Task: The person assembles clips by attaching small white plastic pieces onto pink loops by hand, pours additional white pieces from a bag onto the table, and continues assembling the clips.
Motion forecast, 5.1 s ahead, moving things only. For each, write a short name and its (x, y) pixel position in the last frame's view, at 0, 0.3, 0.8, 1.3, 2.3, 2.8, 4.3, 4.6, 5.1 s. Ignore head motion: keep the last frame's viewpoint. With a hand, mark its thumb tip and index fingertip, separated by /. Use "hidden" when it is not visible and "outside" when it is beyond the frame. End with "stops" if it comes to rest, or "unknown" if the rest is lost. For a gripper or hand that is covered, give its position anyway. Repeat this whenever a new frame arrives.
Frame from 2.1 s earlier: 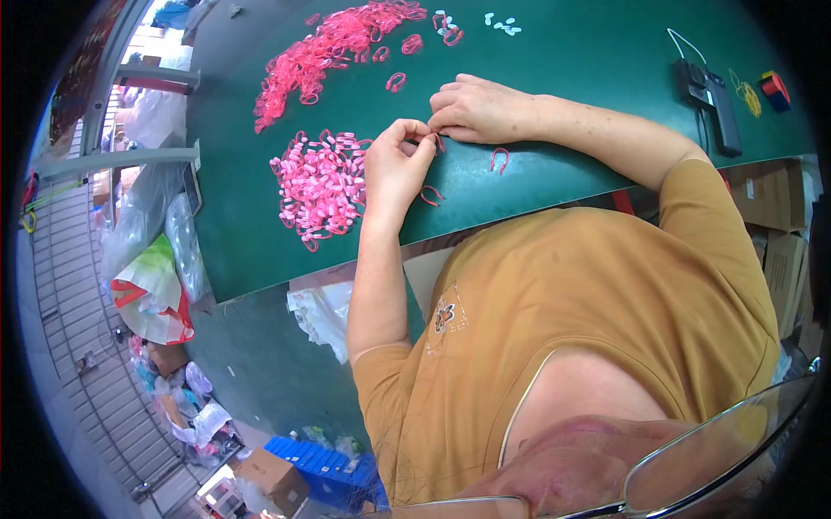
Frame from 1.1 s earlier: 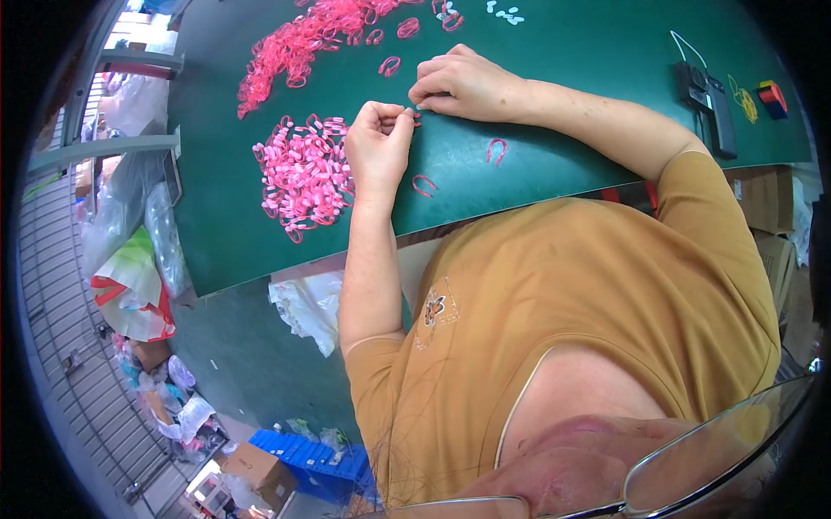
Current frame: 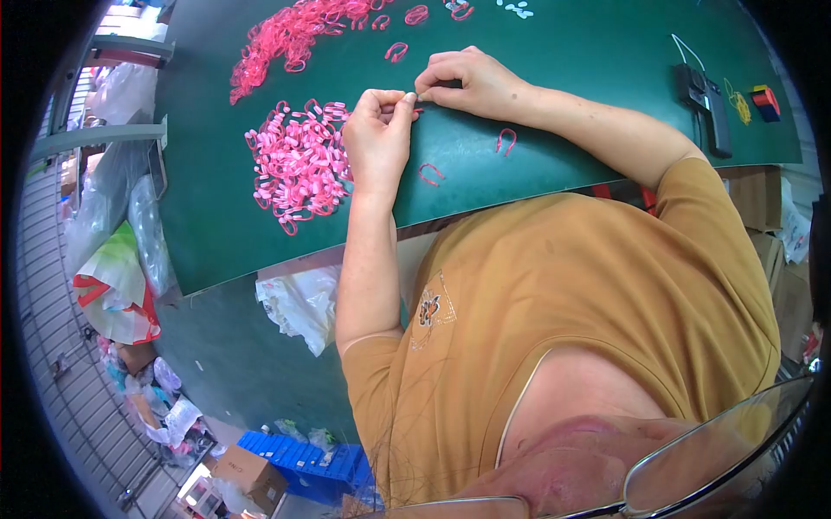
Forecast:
pink plastic loop: (417, 113) (416, 113) (415, 113) (415, 113) (420, 101) (446, 110) (454, 115) stops
small white plastic piece: (415, 99) hidden hidden hidden hidden hidden (451, 107) stops
left hand: (410, 95)/(404, 99) (408, 94)/(402, 99) (409, 94)/(401, 99) (407, 93)/(401, 99) (410, 100)/(407, 95) (437, 110)/(437, 109) (440, 115)/(442, 112) stops
right hand: (427, 94)/(423, 91) (425, 95)/(423, 91) (423, 96)/(421, 91) (423, 99)/(418, 93) (430, 98)/(433, 93) (452, 104)/(452, 102) (527, 2)/(525, 4) (519, 5)/(520, 7) (507, 8)/(518, 8)

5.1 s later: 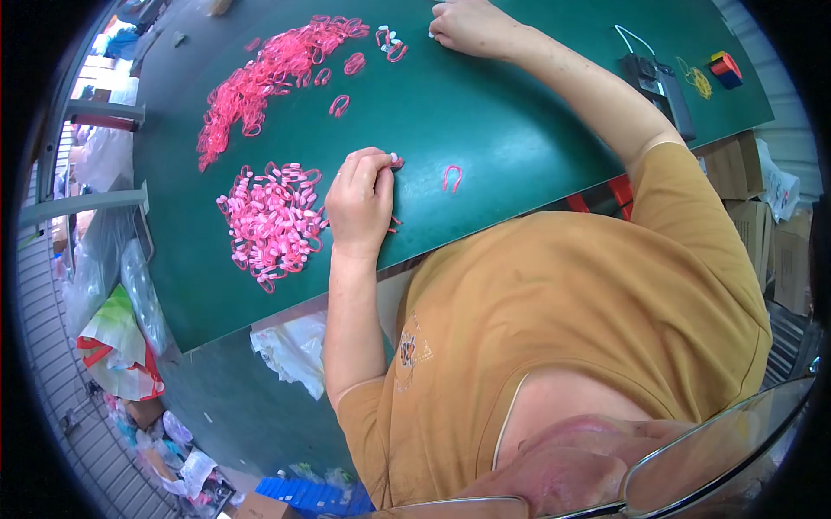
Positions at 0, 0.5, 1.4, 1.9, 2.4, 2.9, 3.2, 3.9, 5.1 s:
pink plastic loop: (397, 163) (397, 164) (399, 166) (395, 193) (395, 192) (393, 190) (395, 185) (395, 187) (395, 169)
small white plastic piece: (393, 157) (394, 157) (395, 158) (409, 189) (409, 188) (405, 184) (402, 181) (396, 175) (395, 162)
small white plastic piece: (431, 35) (428, 63) (422, 127) hidden hidden hidden hidden hidden hidden
left hand: (385, 164)/(386, 164) (383, 165)/(384, 163) (387, 168)/(386, 167) (385, 180)/(391, 197) (384, 178)/(389, 197) (386, 175)/(390, 192) (389, 172)/(391, 189) (380, 180)/(384, 170) (383, 168)/(381, 167)
right hand: (440, 38)/(451, 36) (428, 129)/(422, 124) (428, 131)/(425, 123) (427, 138)/(423, 132) (425, 137)/(419, 132) (400, 178)/(415, 186) (411, 190)/(412, 185) (407, 125)/(398, 138) (427, 146)/(428, 145)

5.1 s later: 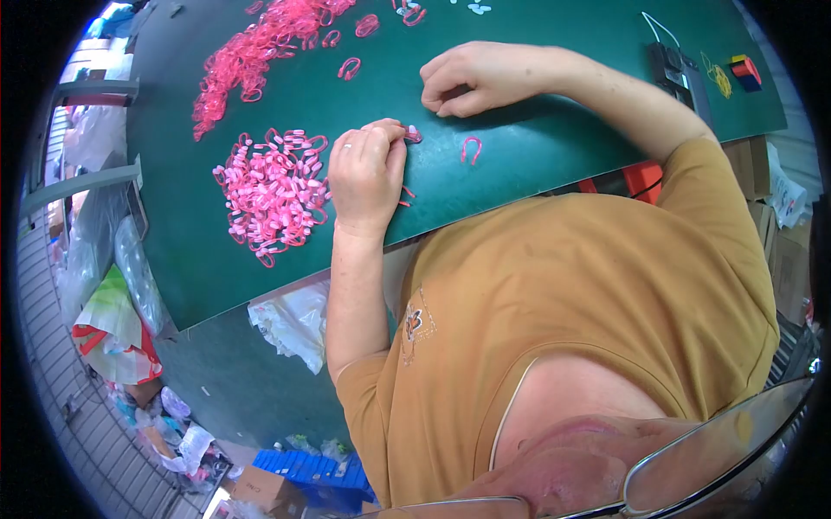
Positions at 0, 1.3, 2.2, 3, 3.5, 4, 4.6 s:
small white plastic piece: hidden (428, 106) (430, 126) (414, 131) hidden hidden hidden
right hand: (448, 115)/(448, 114) (434, 108)/(409, 108) (428, 119)/(423, 129) (425, 136)/(418, 125) (424, 125)/(414, 116) (425, 144)/(418, 135) (432, 142)/(420, 135)

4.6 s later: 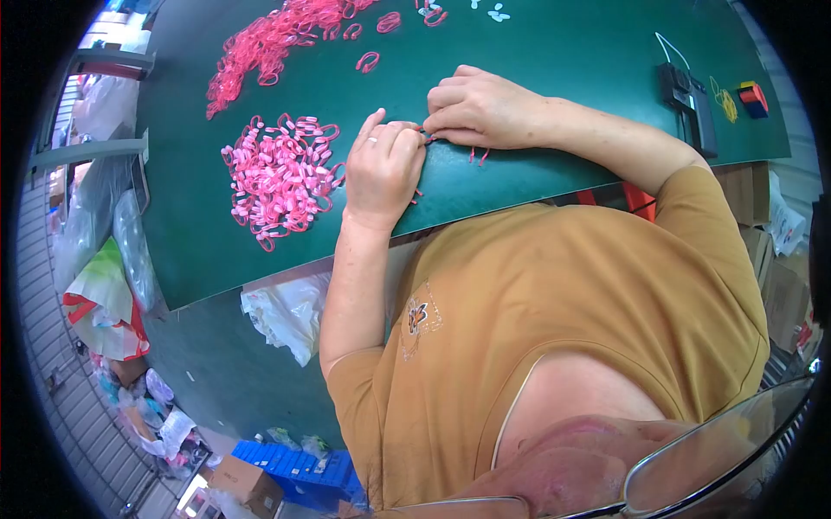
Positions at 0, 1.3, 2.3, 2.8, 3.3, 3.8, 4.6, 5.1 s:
pink plastic loop: (427, 139) (343, 107) hidden hidden hidden hidden hidden hidden
pink plastic loop: (417, 196) hidden (376, 171) (439, 115) (445, 134) (438, 143) stops
left hand: (419, 136)/(413, 143) (336, 114)/(335, 110) (373, 187)/(371, 177) (435, 136)/(426, 117) (439, 128)/(440, 118) (425, 145)/(425, 138) (428, 145)/(430, 143) (429, 147)/(430, 146)
right hand: (443, 139)/(432, 132) (465, 108)/(455, 103) (458, 137)/(434, 122) (457, 115)/(446, 111) (463, 132)/(454, 122) (478, 7)/(483, 9) (478, 14)/(475, 14) outside

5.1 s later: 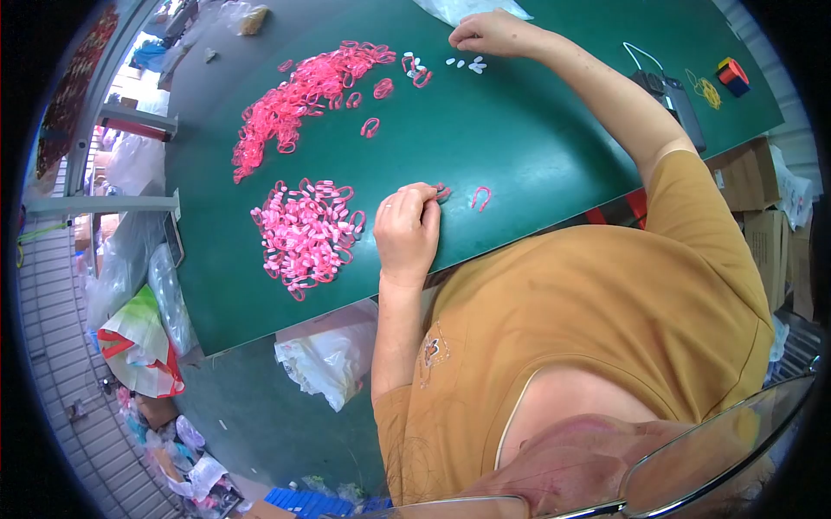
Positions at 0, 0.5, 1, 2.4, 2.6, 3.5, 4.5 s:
small white plastic piece: (451, 61) (450, 63) hidden hidden (434, 176) (441, 186) (445, 185)
right hand: (461, 48)/(455, 47) (461, 66)/(460, 66) (452, 143)/(443, 138) (445, 153)/(449, 149) (441, 174)/(437, 172) (448, 182)/(445, 177) (448, 68)/(453, 66)

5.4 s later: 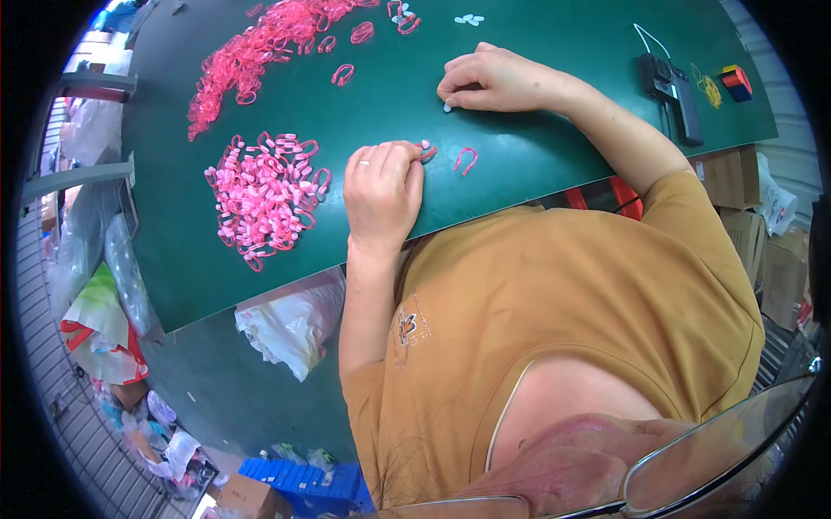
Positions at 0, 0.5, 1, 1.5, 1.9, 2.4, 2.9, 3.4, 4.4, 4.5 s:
small white plastic piece: (447, 106) (454, 113) (446, 123) (437, 134) (427, 150) hidden hidden hidden hidden hidden
left hand: (413, 157)/(413, 157) (413, 156)/(414, 157) (412, 155)/(412, 156) (413, 156)/(414, 156) (411, 156)/(413, 156) (413, 157)/(415, 157) (413, 157)/(414, 159) (414, 160)/(415, 161) (280, 102)/(282, 89) (318, 65)/(318, 58)
right hand: (452, 105)/(451, 103) (473, 100)/(463, 92) (470, 121)/(454, 114) (447, 137)/(442, 134) (433, 154)/(423, 146) (440, 157)/(431, 149) (440, 150)/(430, 144) (447, 160)/(428, 153) (459, 77)/(450, 72) (472, 43)/(465, 38)

